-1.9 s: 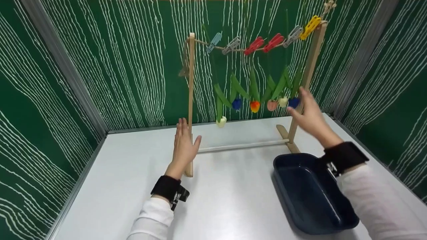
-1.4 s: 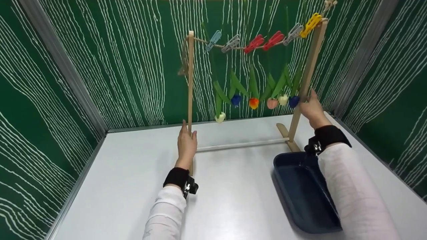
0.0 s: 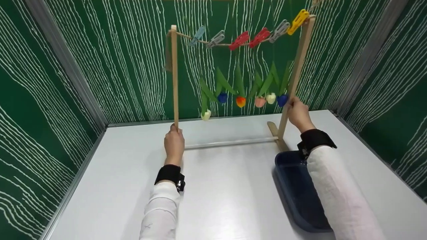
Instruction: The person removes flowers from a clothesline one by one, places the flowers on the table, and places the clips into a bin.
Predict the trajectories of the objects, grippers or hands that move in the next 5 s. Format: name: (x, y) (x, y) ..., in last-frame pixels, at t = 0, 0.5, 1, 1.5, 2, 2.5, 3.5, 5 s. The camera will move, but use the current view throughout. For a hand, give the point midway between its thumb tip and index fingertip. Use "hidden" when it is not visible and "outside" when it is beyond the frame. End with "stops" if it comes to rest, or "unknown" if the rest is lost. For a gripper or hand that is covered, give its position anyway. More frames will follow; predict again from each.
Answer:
wooden clothesline rack: (230, 143) (219, 146) (212, 149) (210, 155) (207, 161) (207, 172) (207, 176) (207, 176)
yellow clothespin: (298, 22) (279, 24) (271, 27) (269, 31) (270, 35) (275, 41) (277, 44) (276, 45)
gray clothespin: (280, 31) (261, 33) (252, 37) (250, 41) (249, 45) (252, 52) (253, 56) (253, 56)
red clothespin: (260, 37) (241, 41) (231, 44) (227, 48) (225, 53) (226, 61) stops
red clothespin: (240, 41) (221, 43) (210, 47) (205, 51) (202, 56) (201, 65) stops
blue tulip: (285, 81) (272, 84) (265, 87) (264, 91) (263, 97) (266, 104) (268, 108) (273, 102)
white tulip: (273, 77) (258, 79) (251, 82) (249, 86) (249, 93) (250, 101) (252, 97) (252, 97)
pink tulip: (258, 81) (243, 83) (235, 87) (233, 92) (231, 98) (231, 106) stops
orange tulip: (239, 79) (224, 82) (215, 85) (212, 90) (209, 96) (207, 104) stops
blue tulip: (220, 76) (204, 79) (194, 82) (190, 88) (186, 95) (183, 103) stops
left hand: (188, 126) (174, 129) (165, 132) (161, 138) (156, 146) (152, 156) (147, 150) (284, 85)
right hand: (298, 103) (285, 105) (280, 110) (278, 115) (277, 121) (279, 130) (283, 131) (294, 34)

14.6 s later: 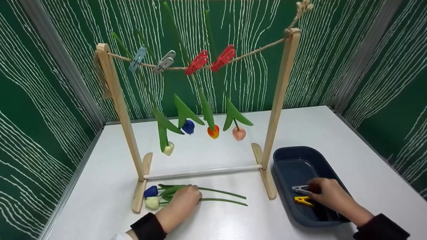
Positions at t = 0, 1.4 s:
left hand: (204, 198) (238, 103)
right hand: (316, 189) (282, 85)

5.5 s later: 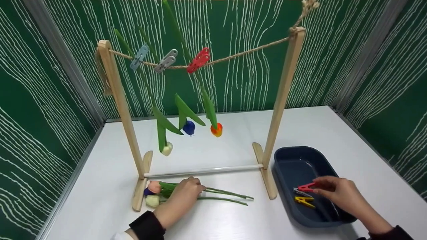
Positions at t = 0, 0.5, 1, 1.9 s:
red clothespin: (308, 188) (303, 195) stops
left hand: (210, 188) (208, 190) (211, 189) (211, 106)
right hand: (321, 186) (316, 194) (316, 193) (280, 107)

